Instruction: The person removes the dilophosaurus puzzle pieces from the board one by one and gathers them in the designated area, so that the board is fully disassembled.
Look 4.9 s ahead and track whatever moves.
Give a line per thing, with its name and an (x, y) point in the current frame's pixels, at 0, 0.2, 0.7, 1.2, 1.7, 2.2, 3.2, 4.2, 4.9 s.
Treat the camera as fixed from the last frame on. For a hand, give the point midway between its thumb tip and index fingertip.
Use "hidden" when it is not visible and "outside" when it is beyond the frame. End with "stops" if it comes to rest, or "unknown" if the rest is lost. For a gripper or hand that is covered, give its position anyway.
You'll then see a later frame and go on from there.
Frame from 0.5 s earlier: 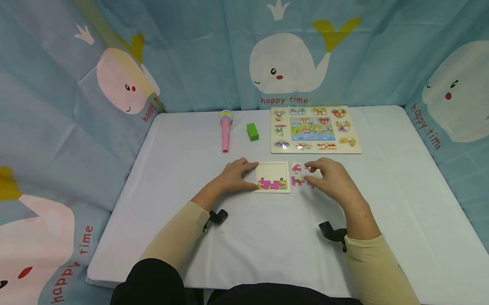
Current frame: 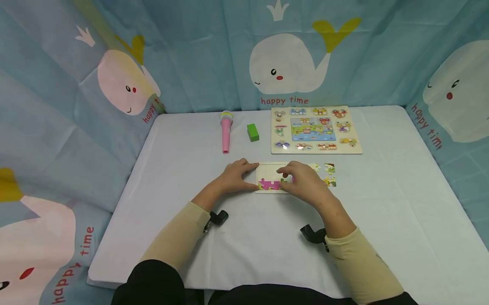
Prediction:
pink and green corner puzzle piece: (264, 185) (264, 185) (262, 184) (263, 182) (266, 179) (283, 176) (299, 191) (297, 199) (297, 199)
right hand: (275, 180) (266, 184) (257, 186) (257, 185) (261, 179) (278, 178) (297, 193) (292, 190) (271, 184)

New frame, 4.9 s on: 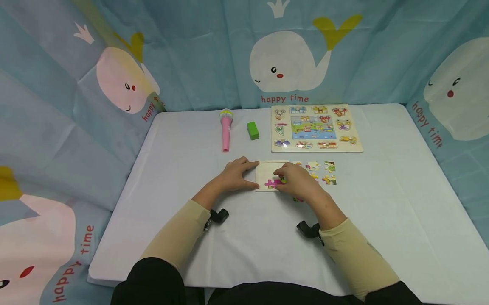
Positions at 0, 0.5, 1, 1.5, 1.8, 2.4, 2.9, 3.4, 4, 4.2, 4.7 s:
pink edge puzzle piece: (273, 183) (271, 184) (270, 183) (270, 183) (270, 184) (269, 182) (280, 181) (303, 185) (313, 195) stops
right hand: (271, 183) (267, 186) (269, 186) (268, 186) (268, 187) (266, 185) (279, 184) (302, 188) (314, 198) (313, 198) (308, 187)

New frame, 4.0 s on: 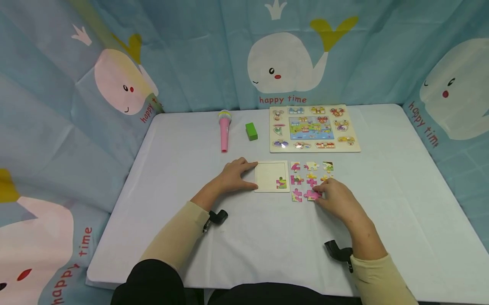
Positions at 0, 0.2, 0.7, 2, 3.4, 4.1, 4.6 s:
green corner puzzle piece with pink patch: (281, 183) (281, 183) (281, 183) (280, 184) (287, 189) (300, 197) (324, 198)
right hand: (313, 198) (312, 199) (306, 187) (276, 185) (285, 191) (299, 199) (324, 200)

